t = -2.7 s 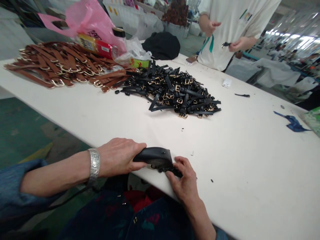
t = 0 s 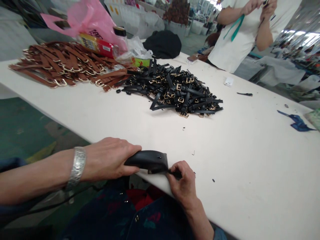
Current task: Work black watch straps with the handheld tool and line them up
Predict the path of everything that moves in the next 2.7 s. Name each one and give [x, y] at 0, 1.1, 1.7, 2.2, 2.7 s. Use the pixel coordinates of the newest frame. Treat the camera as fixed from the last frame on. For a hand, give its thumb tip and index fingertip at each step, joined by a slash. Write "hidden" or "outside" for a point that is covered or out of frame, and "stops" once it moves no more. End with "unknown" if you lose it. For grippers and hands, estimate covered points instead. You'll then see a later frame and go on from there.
black electric trimmer: [146, 160] [142, 155] [132, 159] [148, 166] [123, 163]
left hand: [133, 168]/[130, 163] [132, 163]/[128, 159] [121, 168]/[117, 165] [136, 173]/[132, 169] [113, 175]/[108, 168]
right hand: [171, 172]/[172, 176] [173, 172]/[172, 166] [175, 174]/[170, 175] [173, 173]/[171, 176] [170, 171]/[170, 167]

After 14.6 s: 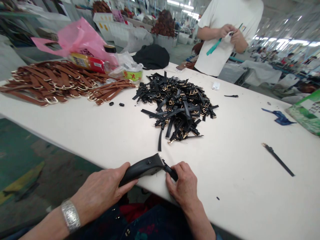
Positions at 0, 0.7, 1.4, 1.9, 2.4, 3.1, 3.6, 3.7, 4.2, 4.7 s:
black electric trimmer: [142, 169] [150, 175] [139, 169] [157, 165] [155, 170] [140, 166] [149, 161] [143, 166] [152, 161] [150, 164]
left hand: [133, 178]/[126, 177] [136, 184]/[135, 180] [127, 180]/[122, 177] [145, 174]/[139, 171] [140, 181]/[137, 180] [128, 177]/[122, 176] [139, 173]/[139, 168] [134, 178]/[137, 170] [142, 176]/[143, 173] unknown
right hand: [171, 173]/[169, 173] [173, 176]/[169, 171] [173, 176]/[170, 171] [173, 174]/[172, 171] [173, 175]/[173, 173] [170, 175]/[168, 169] [166, 170]/[164, 168] stops

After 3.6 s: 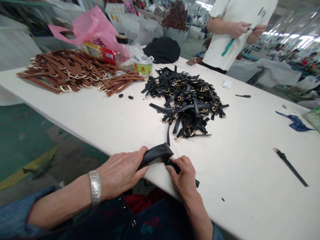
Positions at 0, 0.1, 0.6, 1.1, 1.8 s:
black electric trimmer: [155, 155] [150, 159] [158, 156] [156, 158] [152, 162]
left hand: [145, 166]/[145, 161] [140, 170]/[143, 162] [148, 169]/[148, 166] unknown
right hand: [171, 165]/[169, 163] [170, 165]/[169, 163] [170, 165]/[169, 164] [170, 165]/[168, 164] [175, 172]/[174, 167]

